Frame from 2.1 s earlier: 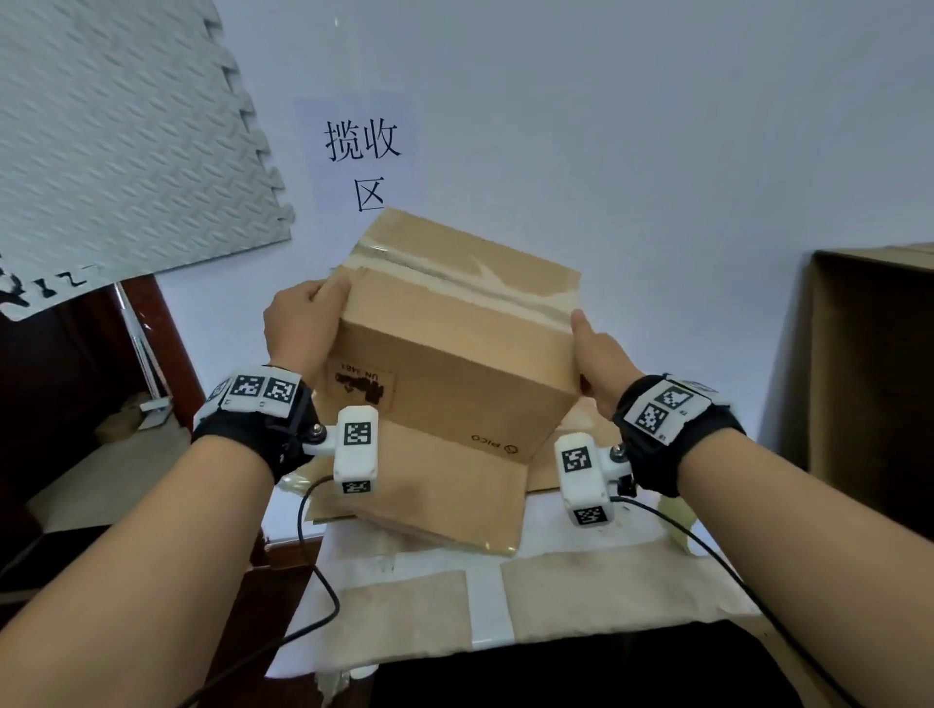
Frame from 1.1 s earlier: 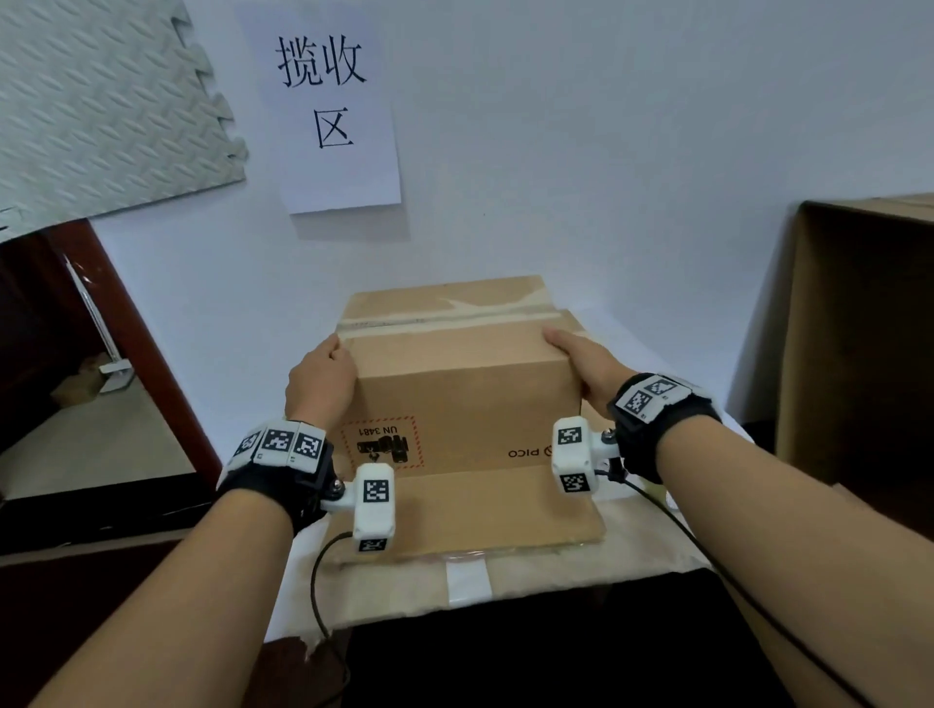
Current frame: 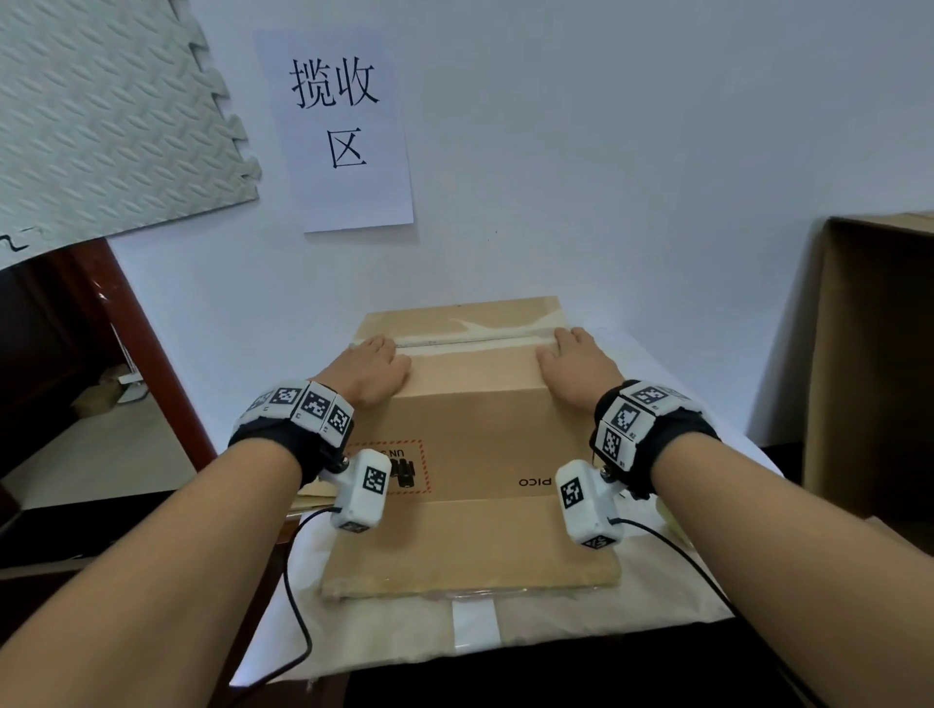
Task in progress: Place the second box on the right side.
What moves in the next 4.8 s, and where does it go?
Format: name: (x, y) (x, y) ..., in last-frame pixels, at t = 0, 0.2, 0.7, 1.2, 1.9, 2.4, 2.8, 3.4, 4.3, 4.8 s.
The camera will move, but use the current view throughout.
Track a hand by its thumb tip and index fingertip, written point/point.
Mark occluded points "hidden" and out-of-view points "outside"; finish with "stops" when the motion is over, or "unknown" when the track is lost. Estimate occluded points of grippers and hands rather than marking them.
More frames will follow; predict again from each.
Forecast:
left hand: (400, 357)/(390, 340) (438, 352)/(426, 334) (438, 359)/(438, 333) (436, 364)/(438, 337) (436, 361)/(437, 335) (431, 371)/(430, 337) (432, 373)/(431, 335) (474, 374)/(484, 337) (349, 364)/(342, 336) (332, 368)/(335, 353)
right hand: (544, 347)/(557, 330) (548, 346)/(560, 329) (509, 345)/(503, 309) (450, 377)/(440, 345) (542, 345)/(549, 325) (456, 363)/(460, 337) (486, 357)/(522, 319) (503, 360)/(548, 319) (510, 362)/(555, 319) (575, 362)/(578, 358)

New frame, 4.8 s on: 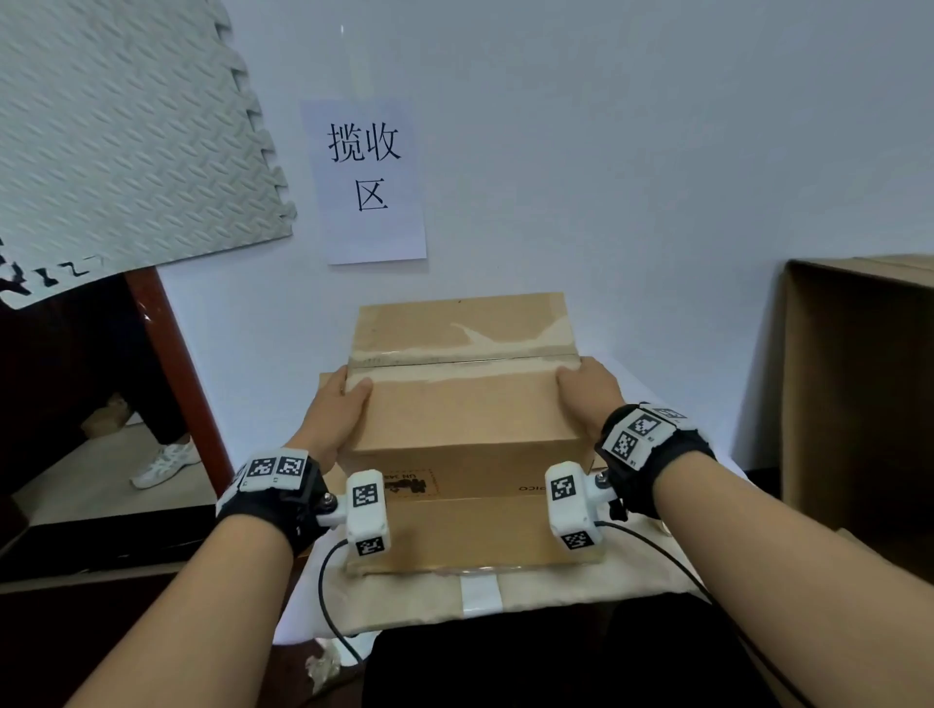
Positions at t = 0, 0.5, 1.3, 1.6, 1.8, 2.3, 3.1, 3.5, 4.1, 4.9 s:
taped brown cardboard box: (464, 416) (454, 259) (468, 359) (469, 355) (461, 354) (468, 350) (466, 358) (473, 371) (478, 345) (476, 392)
left hand: (366, 374)/(366, 364) (356, 325)/(329, 288) (347, 363)/(350, 351) (372, 320)/(356, 298) (369, 337)/(369, 304) (371, 297)/(353, 285) (362, 317)/(373, 290) (359, 306)/(383, 303) (378, 319)/(394, 283) (432, 402)/(416, 386)
right hand: (565, 373)/(568, 371) (565, 303)/(584, 252) (578, 303)/(590, 312) (547, 304)/(552, 288) (536, 306)/(537, 306) (543, 317)/(560, 325) (544, 327)/(562, 337) (555, 337)/(604, 344) (625, 288)/(615, 323) (578, 368)/(556, 360)

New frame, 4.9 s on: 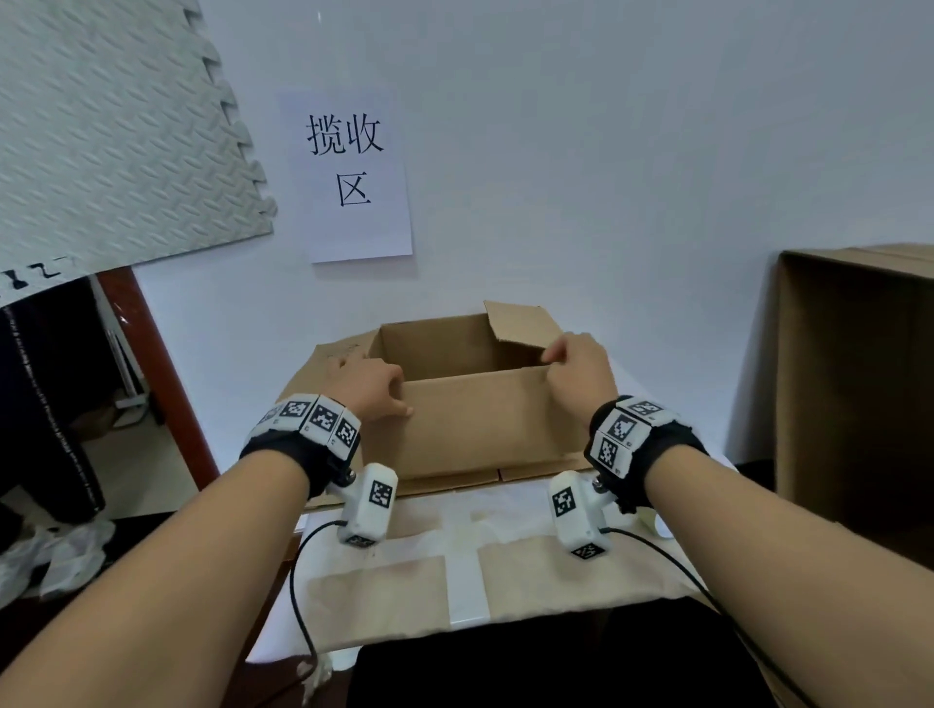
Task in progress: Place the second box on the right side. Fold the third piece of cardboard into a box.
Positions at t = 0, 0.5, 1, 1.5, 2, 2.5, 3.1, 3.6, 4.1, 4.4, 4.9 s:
taped brown cardboard box: (460, 394) (457, 389) (462, 391) (463, 391) (493, 311) (845, 218) (929, 480) (914, 617) (842, 646) stops
left hand: (414, 405)/(398, 387) (430, 420)/(412, 416) (433, 417)/(416, 415) (429, 419)/(415, 419) (383, 348)/(413, 291) (559, 360)/(578, 310) (653, 421)/(668, 382) (642, 429)/(654, 394) (614, 424)/(627, 388) (524, 423)/(533, 384) (358, 458)/(351, 429)
right hand: (566, 368)/(543, 360) (512, 346)/(516, 324) (498, 378)/(540, 392) (535, 427)/(559, 404) (553, 382)/(584, 378) (803, 355)/(831, 368) (885, 560)/(919, 572) (904, 663)/(922, 674) (859, 449)/(845, 434) (688, 371)/(673, 357) (533, 387)/(521, 378)

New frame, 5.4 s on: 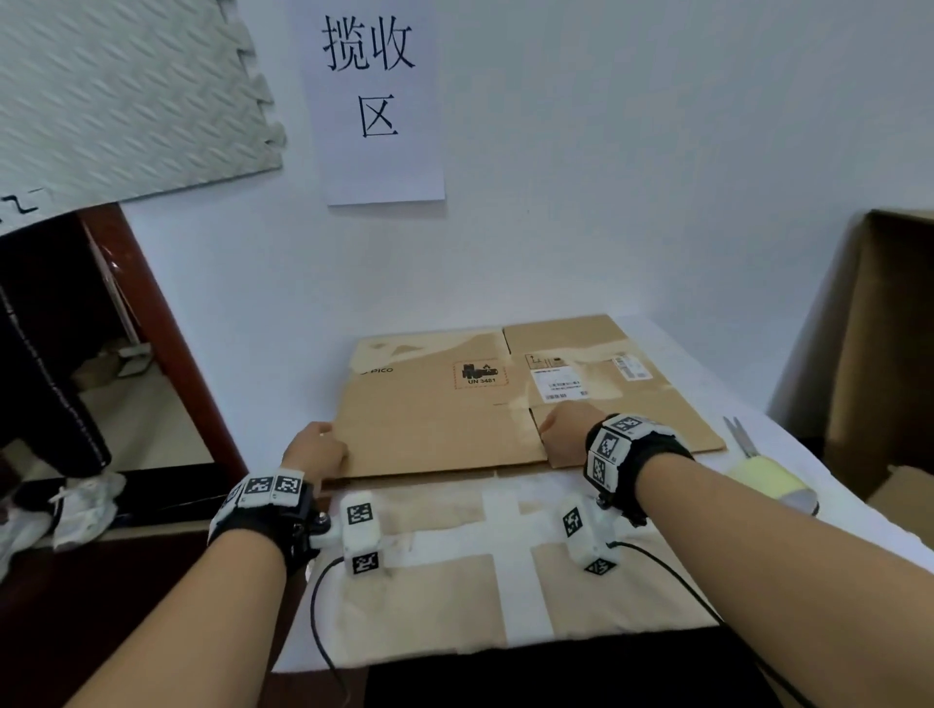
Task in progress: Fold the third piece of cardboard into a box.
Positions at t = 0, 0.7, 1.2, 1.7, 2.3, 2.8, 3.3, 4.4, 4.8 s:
foldable cardboard carton with torn patches: (504, 397) (509, 387) (506, 346) (524, 213) (579, 124) (624, 118) (557, 148) (633, 109) (621, 135)
left hand: (336, 453)/(329, 431) (414, 412)/(413, 415) (435, 370)/(432, 356) (515, 185)/(509, 157) (655, 36)/(620, 39) (742, 70)/(674, 2) (660, 81)/(610, 40) (719, 41)/outside (662, 236)/(647, 136)
right hand: (546, 455)/(544, 446) (556, 418)/(557, 431) (576, 401)/(567, 394) (608, 334)/(610, 265) (600, 270)/(623, 213) (645, 287)/(653, 239) (676, 244)/(656, 276) (656, 261)/(653, 241) (658, 257)/(655, 210)

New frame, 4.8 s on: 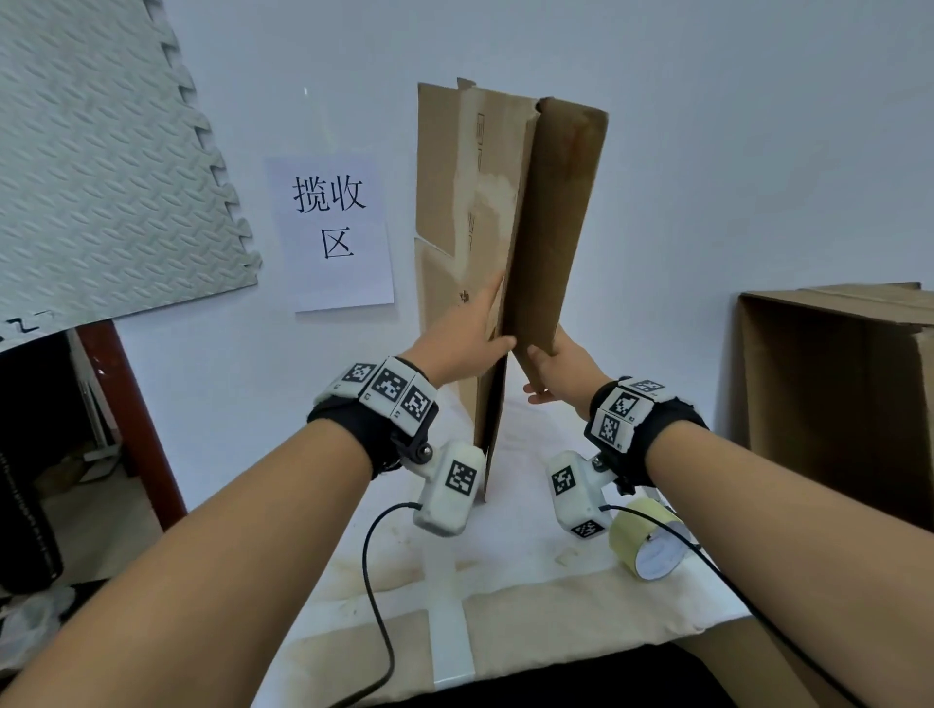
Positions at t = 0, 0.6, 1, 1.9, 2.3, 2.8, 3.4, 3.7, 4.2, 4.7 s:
foldable cardboard carton with torn patches: (496, 263) (515, 270) (536, 313) (501, 300) (475, 295) (437, 393) (421, 342) (415, 323) (427, 362) (439, 372)
left hand: (518, 333)/(502, 268) (478, 393)/(466, 410) (438, 384)/(442, 390) (407, 347)/(407, 351) (377, 294)/(387, 280) (382, 271)/(385, 273) (379, 260)/(396, 262) (396, 279)/(393, 272) (402, 293)/(410, 284) (422, 338)/(419, 329)
right hand: (528, 345)/(527, 312) (551, 354)/(548, 332) (566, 398)/(560, 381) (586, 374)/(596, 373) (590, 313)/(638, 285) (569, 302)/(591, 277) (507, 333)/(525, 290) (503, 343)/(519, 314) (570, 327)/(561, 305) (561, 328)/(548, 291)

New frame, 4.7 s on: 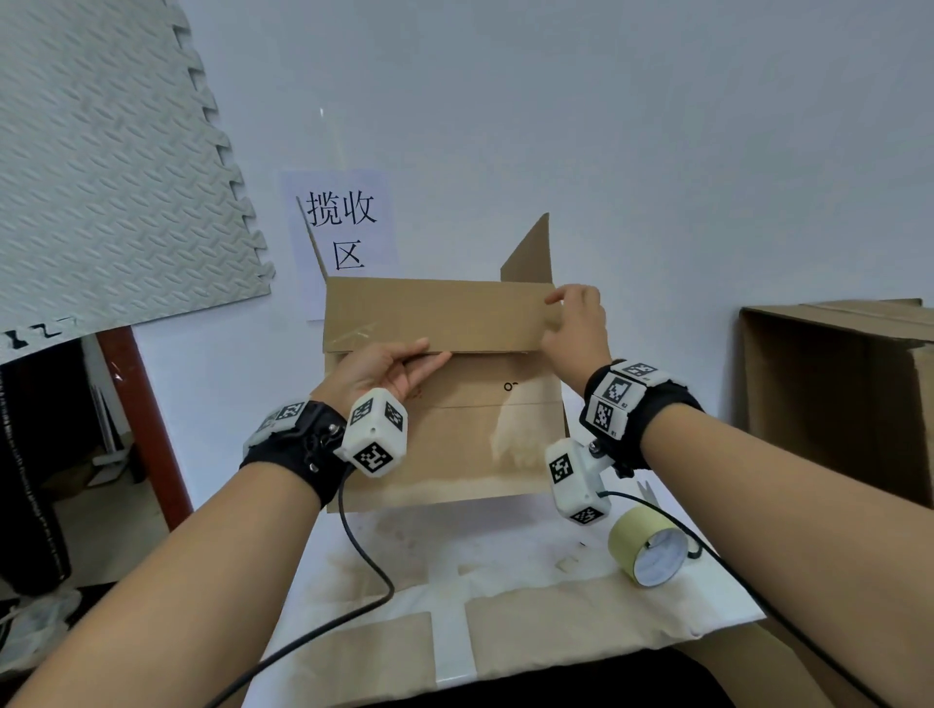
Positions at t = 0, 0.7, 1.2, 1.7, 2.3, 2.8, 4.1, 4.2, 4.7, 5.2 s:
foldable cardboard carton with torn patches: (445, 380) (425, 381) (426, 408) (438, 400) (448, 371) (427, 390) (401, 377) (409, 381) (443, 388) (448, 400)
left hand: (430, 347)/(427, 338) (403, 374)/(410, 365) (431, 382)/(425, 358) (443, 390)/(421, 380) (459, 376)/(442, 362) (430, 386)/(410, 377) (427, 367)/(394, 357) (430, 374)/(398, 366) (454, 378)/(431, 369) (471, 416)/(446, 413)
right hand: (562, 339)/(550, 304) (463, 359)/(481, 294) (457, 384)/(463, 361) (519, 325)/(537, 309) (570, 336)/(566, 332) (530, 338)/(526, 335) (505, 333)/(497, 333) (512, 333)/(502, 335) (533, 340)/(513, 315) (536, 384)/(522, 345)

